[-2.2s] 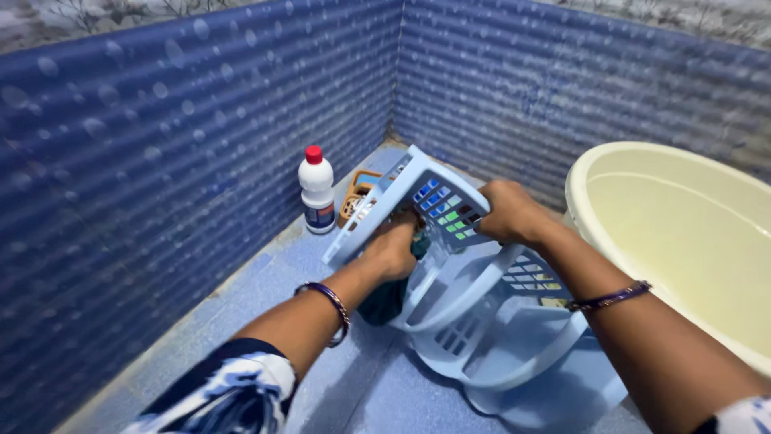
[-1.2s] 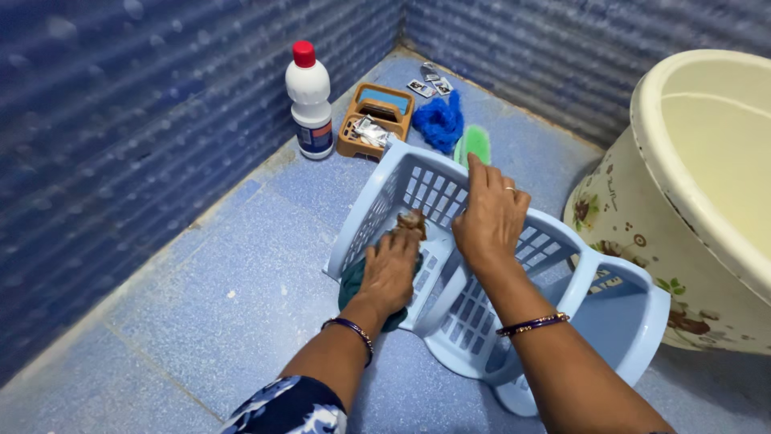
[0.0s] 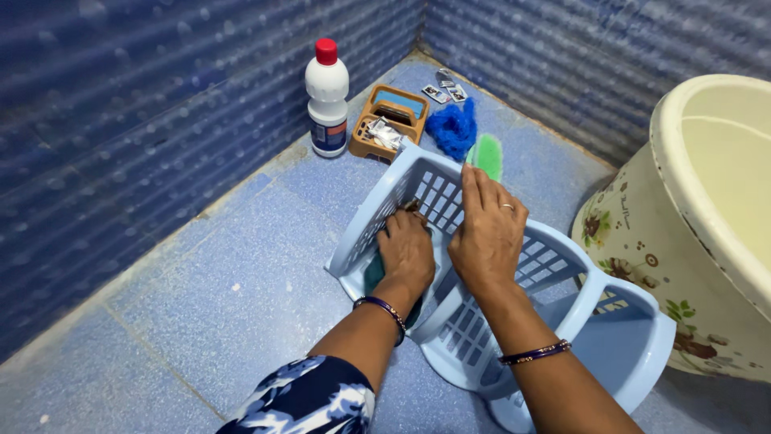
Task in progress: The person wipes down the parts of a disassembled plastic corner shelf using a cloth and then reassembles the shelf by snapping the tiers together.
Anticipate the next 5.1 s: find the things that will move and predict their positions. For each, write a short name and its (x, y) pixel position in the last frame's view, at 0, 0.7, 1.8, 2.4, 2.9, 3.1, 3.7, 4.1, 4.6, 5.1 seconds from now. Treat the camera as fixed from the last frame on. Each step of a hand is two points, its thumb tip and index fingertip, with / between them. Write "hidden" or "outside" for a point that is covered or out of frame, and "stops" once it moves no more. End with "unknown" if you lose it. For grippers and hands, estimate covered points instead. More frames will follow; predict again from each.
dark green cloth: (378, 272) (389, 287) (379, 295) (378, 282) (380, 298) (369, 275) (380, 261) (382, 266) (428, 251) (411, 279)
left hand: (421, 238)/(409, 213) (431, 295)/(461, 273) (419, 306)/(431, 313) (427, 294)/(458, 284) (430, 297)/(438, 292) (419, 309)/(444, 268) (414, 258)/(415, 228) (415, 263)/(402, 233) (431, 272)/(420, 249) (405, 253)/(408, 232)

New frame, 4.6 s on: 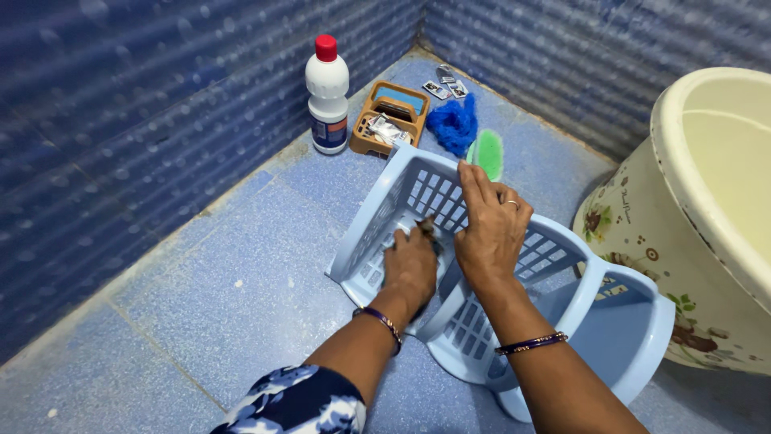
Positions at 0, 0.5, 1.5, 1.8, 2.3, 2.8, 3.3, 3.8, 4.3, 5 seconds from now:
dark green cloth: (428, 247) (410, 275) (429, 280) (438, 284) (413, 321) (413, 272) (397, 222) (447, 243) (475, 179) (384, 158)
left hand: (431, 267)/(420, 245) (404, 249)/(408, 227) (412, 284)/(431, 244) (431, 275)/(452, 250) (402, 320)/(434, 313) (413, 292)/(431, 256) (417, 242)/(428, 221) (435, 254)/(448, 225) (464, 204)/(481, 161) (420, 168)/(415, 134)
right hand: (477, 227)/(465, 162) (478, 223)/(467, 160) (478, 223)/(463, 159) (477, 221)/(465, 158) (478, 226)/(464, 161) (482, 221)/(463, 161) (482, 220)/(465, 163) (483, 213)/(480, 164) (498, 208)/(498, 195) (494, 204)/(497, 192)

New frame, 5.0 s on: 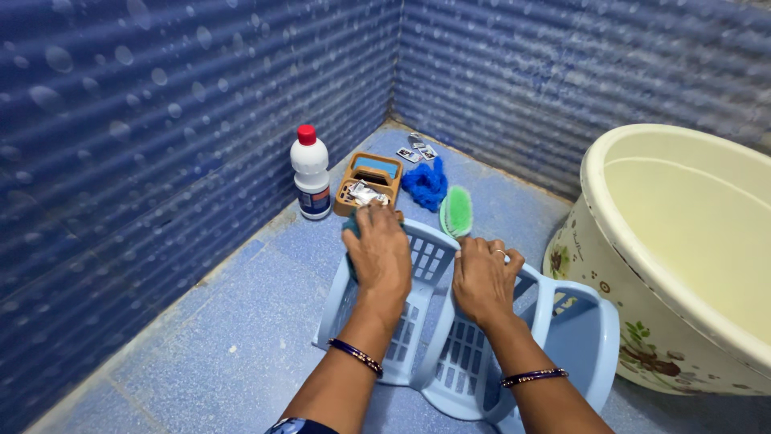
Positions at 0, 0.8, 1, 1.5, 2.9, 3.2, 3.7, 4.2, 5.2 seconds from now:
light blue plastic corner shelf: (467, 328) (473, 326) (470, 325) (467, 316) (451, 225) (445, 230) (429, 230) (436, 233) (445, 226)
dark green cloth: (359, 224) (358, 228) (422, 238) (456, 263) (450, 252) (478, 249) (406, 256) (427, 254) (461, 247)
left hand: (390, 229)/(382, 202) (391, 228)/(387, 209) (425, 264)/(404, 224) (464, 253)/(457, 242) (474, 240)/(474, 226) (520, 240)/(501, 219) (450, 258)/(451, 248) (478, 251)/(482, 239) (510, 228)/(503, 218)
right hand: (458, 253)/(461, 242) (465, 252)/(465, 240) (466, 252)/(467, 242) (476, 234)/(472, 236) (524, 172)/(513, 188) (524, 174)/(510, 192) (503, 175)/(487, 192) (506, 171)/(500, 187) (514, 163)/(516, 171)

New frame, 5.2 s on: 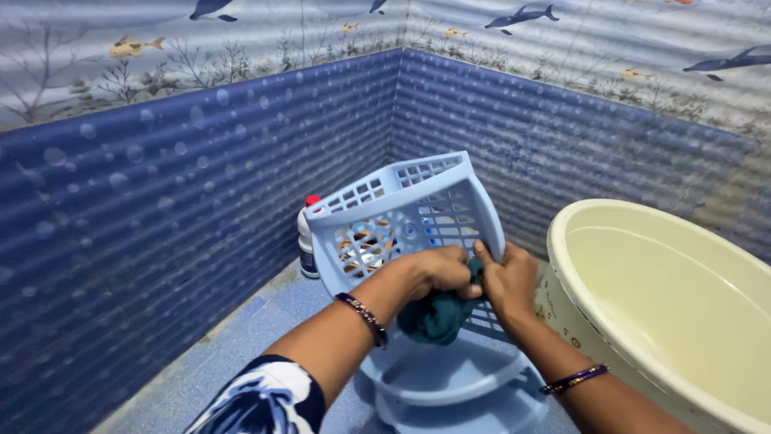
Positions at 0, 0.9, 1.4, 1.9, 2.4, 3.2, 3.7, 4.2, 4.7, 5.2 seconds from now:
light blue plastic corner shelf: (424, 292) (432, 289) (411, 269) (416, 267) (410, 264) (399, 257) stops
dark green cloth: (438, 311) (383, 289) (412, 267) (368, 284) (371, 284) (364, 281) (371, 293) (410, 303) (363, 282) (394, 278)
left hand: (478, 294)/(473, 286) (395, 270)/(395, 258) (406, 278)/(408, 261) (405, 280)/(411, 256) (417, 281)/(433, 278) (402, 288)/(417, 268) (367, 301)/(385, 309) (416, 312)/(429, 292) (371, 299)/(369, 279) (403, 276)/(417, 276)
right hand: (477, 241)/(480, 246) (490, 243)/(490, 244) (474, 260)/(469, 261) (462, 280)/(465, 277) (452, 283)/(449, 292) (439, 280)/(437, 291) (437, 279)/(431, 285) stops

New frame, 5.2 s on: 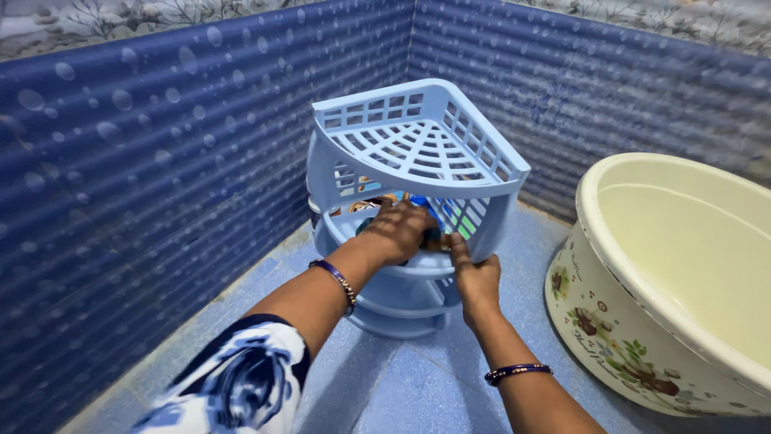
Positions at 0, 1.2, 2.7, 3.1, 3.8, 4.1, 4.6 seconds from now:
light blue plastic corner shelf: (412, 210) (410, 211) (439, 275) (466, 327) (457, 334) stops
dark green cloth: (410, 234) (376, 223) (403, 251) (400, 292) (371, 326) (371, 345) (370, 369)
left hand: (418, 232)/(433, 233) (391, 235)/(388, 226) (416, 226)/(419, 198) (396, 313)/(407, 290) (396, 334)/(405, 315) (403, 331)/(411, 312) (397, 374)/(415, 356)
right hand: (456, 236)/(448, 241) (452, 233)/(447, 241) (454, 220)/(462, 222) (436, 266)/(450, 267) (419, 273)/(431, 257) stops

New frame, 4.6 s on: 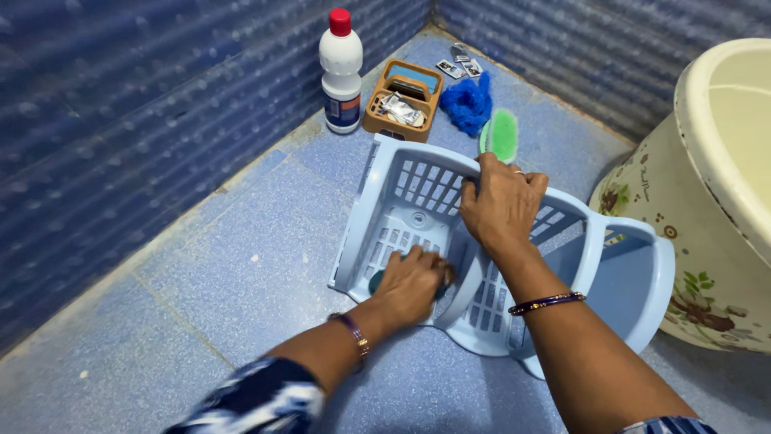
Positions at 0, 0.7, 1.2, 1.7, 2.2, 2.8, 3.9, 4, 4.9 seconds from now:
dark green cloth: (392, 282) (390, 264) (376, 263) (377, 264) (407, 261) (408, 279) (449, 211) (459, 192) (431, 177)
left hand: (422, 290)/(443, 272) (420, 257)/(425, 229) (404, 252)/(387, 225) (409, 245)/(402, 224) (417, 262)/(421, 223) (412, 291)/(434, 254) (447, 208)/(436, 184) (456, 204)/(454, 167) (488, 180)/(501, 155)
right hand: (468, 183)/(480, 165) (469, 184)/(480, 171) (468, 183)/(480, 171) (469, 181)/(481, 174) (470, 182)/(482, 172) (470, 181)/(482, 172) (480, 197)/(502, 148) (483, 197)/(515, 148) (498, 203)/(501, 166)

